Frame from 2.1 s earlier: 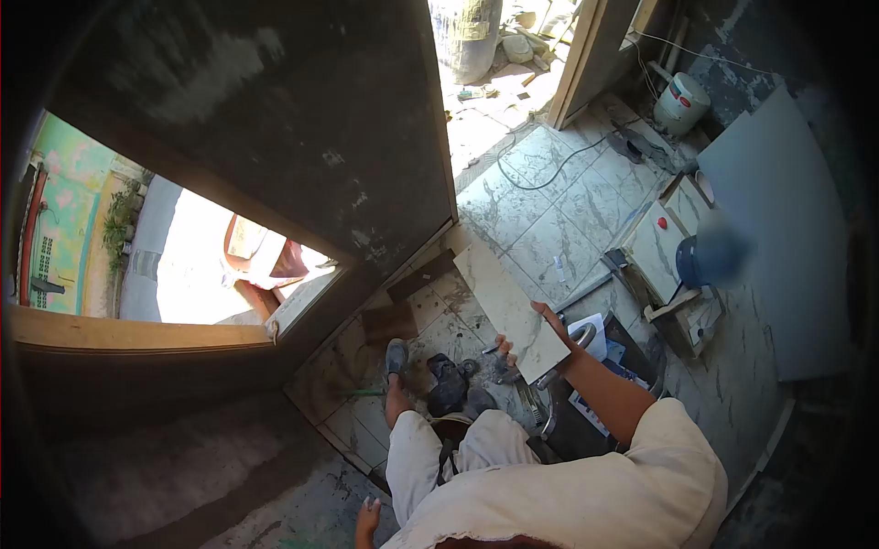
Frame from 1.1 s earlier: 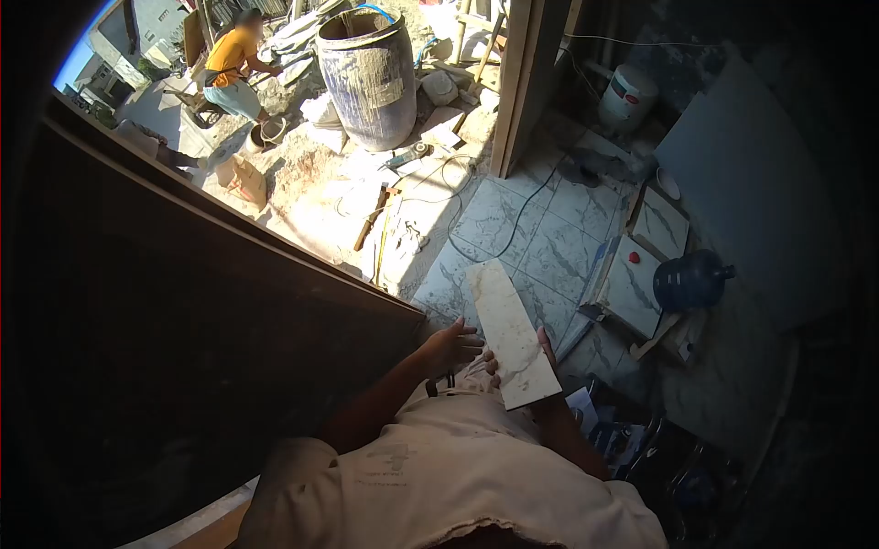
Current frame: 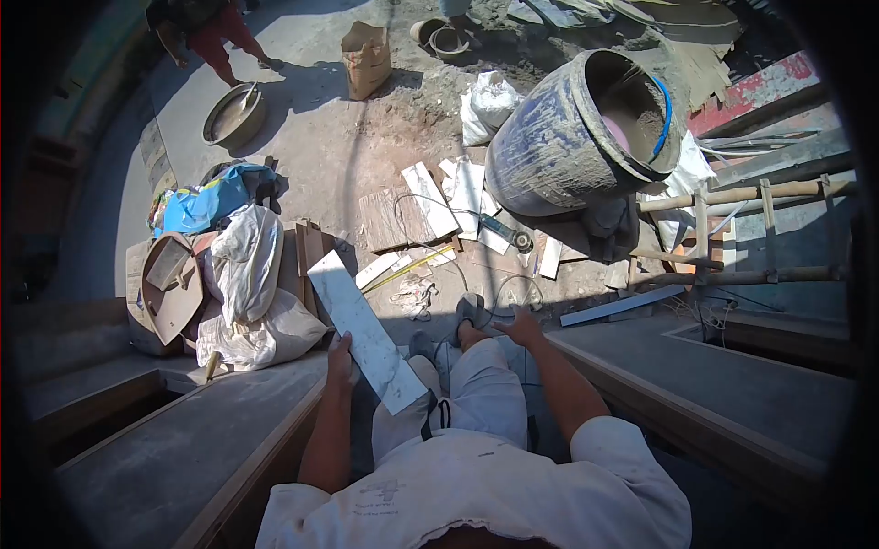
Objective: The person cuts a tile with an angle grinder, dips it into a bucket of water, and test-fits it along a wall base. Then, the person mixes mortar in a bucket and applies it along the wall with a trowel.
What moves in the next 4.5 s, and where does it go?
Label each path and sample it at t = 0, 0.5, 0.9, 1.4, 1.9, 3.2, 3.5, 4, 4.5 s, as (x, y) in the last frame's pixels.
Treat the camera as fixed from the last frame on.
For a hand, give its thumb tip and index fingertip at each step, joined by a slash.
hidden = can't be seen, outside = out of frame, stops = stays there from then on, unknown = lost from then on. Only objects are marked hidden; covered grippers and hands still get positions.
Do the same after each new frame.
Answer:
long white marble tile with faint gold veins: (365, 334) (390, 240) (384, 238) (384, 248) (373, 260) (375, 271) (380, 275) (369, 242) (377, 213)
white marble tile with a thick grey vein: (430, 199) (430, 199) (429, 200) (450, 178) (462, 172) stops
narrow brown strip: hidden (440, 198) (440, 198) (440, 198) (440, 198) (479, 186) (477, 186) (475, 193) (479, 193)
left hand: (349, 333)/(355, 325) (373, 261)/(371, 259) (369, 264)/(365, 257) (370, 275)/(366, 266) (353, 274)/(351, 270) (356, 279)/(355, 272) (360, 274)/(363, 266) (359, 236)/(360, 237) (362, 214)/(364, 213)
right hand: (491, 325)/(513, 307) (454, 207)/(458, 201) (447, 216)/(459, 219) (464, 187)/(468, 196) (447, 203)/(456, 195) (477, 205)/(484, 204) (478, 215)/(486, 209) (468, 233)/(472, 224) (482, 248)/(486, 241)

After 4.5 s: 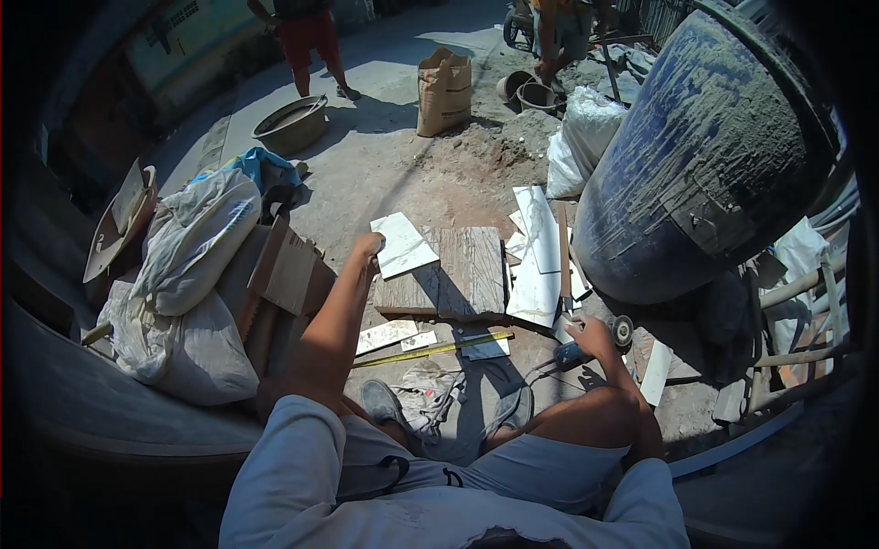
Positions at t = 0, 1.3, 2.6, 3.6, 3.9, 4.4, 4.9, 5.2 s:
long white marble tile with faint gold veins: (402, 246) (413, 259) (494, 273) stops
wide white marble tile with gold veins: (534, 279) (534, 279) (540, 280) (557, 279) stops
blue angle grinder: (586, 347) (586, 347) (586, 347) (588, 354) (584, 328) (571, 290) (603, 269) (622, 224)
left hand: (377, 236)/(382, 237) (406, 247)/(405, 229) (478, 321)/(480, 326) (477, 328)/(468, 333) (552, 375)/(545, 333) (534, 343)/(561, 325) (559, 334)/(576, 289) (581, 301)/(592, 242)
right hand: (567, 327)/(575, 320) (479, 279)/(490, 253) (531, 318)/(526, 328) (578, 340)/(584, 351) (556, 332)/(570, 334) (608, 291)/(562, 261) (625, 269)/(616, 246) (607, 205)/(614, 193)

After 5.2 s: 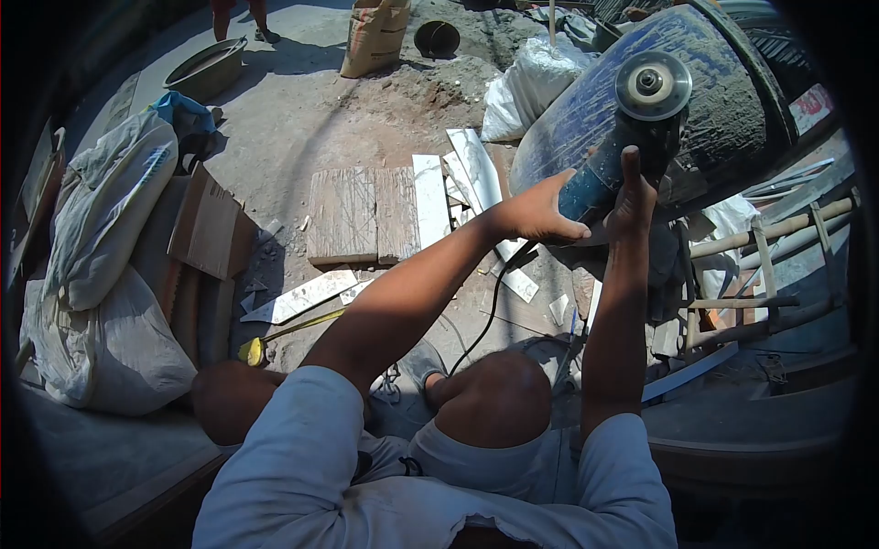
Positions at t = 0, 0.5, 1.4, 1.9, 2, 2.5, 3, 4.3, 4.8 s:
long white marble tile with faint gold veins: (431, 203) (436, 211) (447, 203) (449, 198) (448, 197) (448, 197) (448, 197) (432, 207) (431, 207)
blue angle grinder: (614, 167) (528, 297) (499, 294) (503, 263) (505, 250) (494, 195) (464, 204) (440, 171) (440, 170)
left hand: (588, 235)/(586, 180) (424, 264)/(426, 243) (436, 275)/(444, 230) (443, 250)/(425, 221) (465, 271)/(444, 258) (497, 251)/(492, 233) (471, 270)/(461, 255) (428, 265)/(432, 220) (428, 261)/(433, 219)
right hand: (621, 147)/(614, 138) (512, 294)/(537, 267) (486, 300)/(503, 280) (491, 262)/(503, 250) (494, 249)/(504, 243) (495, 216)/(482, 208) (457, 229)/(464, 219) (428, 180)/(444, 177) (429, 181)/(444, 178)

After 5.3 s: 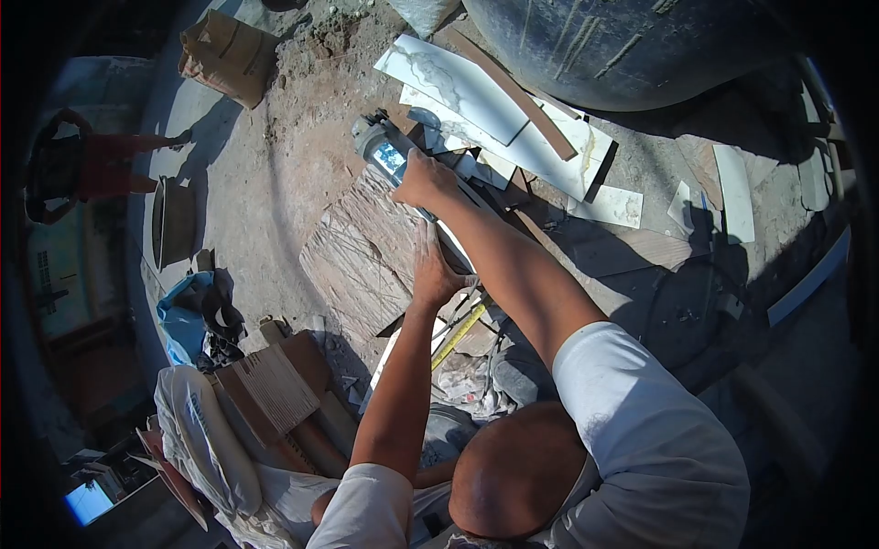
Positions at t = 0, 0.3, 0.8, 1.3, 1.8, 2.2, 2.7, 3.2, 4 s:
long white marble tile with faint gold veins: (433, 224) (444, 232) (433, 205) (431, 203) (436, 219) (435, 223) (436, 228) (439, 228) (428, 202)
blue angle grinder: (397, 167) (403, 173) (419, 188) (430, 200) (410, 173) (395, 163) (395, 164) (398, 170) (416, 187)
left hand: (479, 279)/(428, 221) (484, 285)/(426, 220) (484, 283)/(433, 225) (461, 267)/(425, 227) (398, 194)/(376, 169) (398, 192)/(375, 166) (397, 193)/(375, 166) (398, 193)/(378, 168) (410, 208)/(387, 183)
right hand: (399, 194)/(416, 163) (407, 202)/(424, 170) (424, 221)/(441, 185) (436, 232)/(453, 194) (422, 208)/(437, 175) (401, 193)/(418, 162) (399, 192)/(417, 162) (407, 202)/(424, 170) (426, 225)/(443, 187)

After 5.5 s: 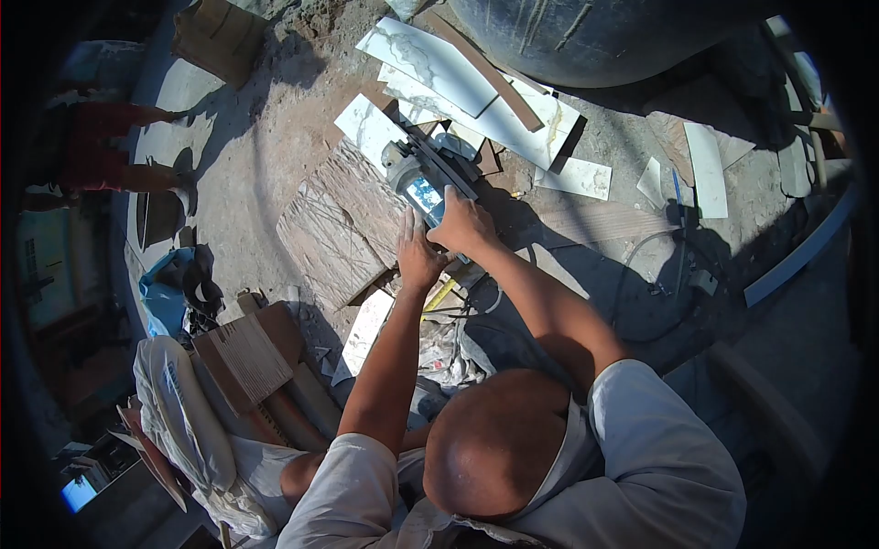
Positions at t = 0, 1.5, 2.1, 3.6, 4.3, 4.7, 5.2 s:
long white marble tile with faint gold veins: (385, 154) (400, 163) (401, 167) (408, 169) stops
blue angle grinder: (427, 199) (458, 230) (465, 240) (484, 260) (489, 265) (492, 267) (537, 271)
left hand: (455, 256)/(414, 210) (455, 256)/(418, 214) (454, 252)/(421, 226) (451, 256)/(418, 210) (451, 252)/(417, 211) (449, 253)/(417, 210) (464, 254)/(424, 228)
right hand: (438, 231)/(451, 198) (468, 266)/(483, 229) (478, 276)/(493, 234) (490, 292)/(508, 257) (500, 301)/(515, 259) (503, 305)/(517, 264) (534, 312)/(557, 272)

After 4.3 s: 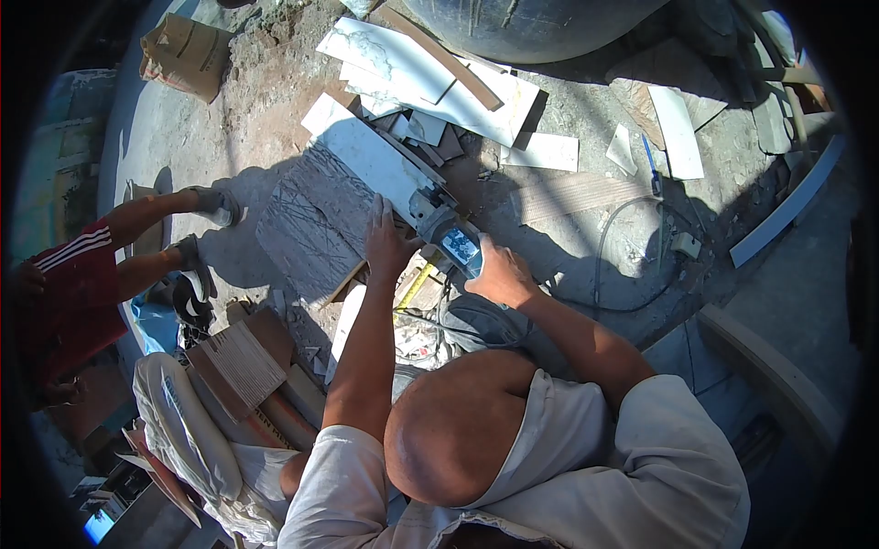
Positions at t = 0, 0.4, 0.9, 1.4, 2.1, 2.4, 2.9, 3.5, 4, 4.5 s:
long white marble tile with faint gold veins: (375, 161) (375, 160) (376, 163) (339, 148) (325, 141) (337, 145) (371, 163) (350, 144) stops
blue angle grinder: (460, 246) (463, 248) (508, 246) (545, 238) (535, 237) (536, 238) (478, 213) (394, 187) stops
left hand: (423, 238)/(385, 201) (422, 238)/(385, 200) (435, 238)/(394, 217) (346, 185)/(356, 182) (316, 176)/(325, 175) (334, 183)/(344, 182) (413, 227)/(421, 225) (417, 238)/(388, 211) (422, 242)/(379, 198) (423, 246)/(380, 199)
right hand: (474, 280)/(486, 238) (477, 284)/(488, 242) (509, 287)/(529, 246) (535, 290)/(554, 247) (526, 291)/(558, 241) (528, 291)/(549, 253) (484, 260)/(499, 220) (410, 226)/(425, 185) (410, 226)/(424, 192) (414, 229)/(427, 194)

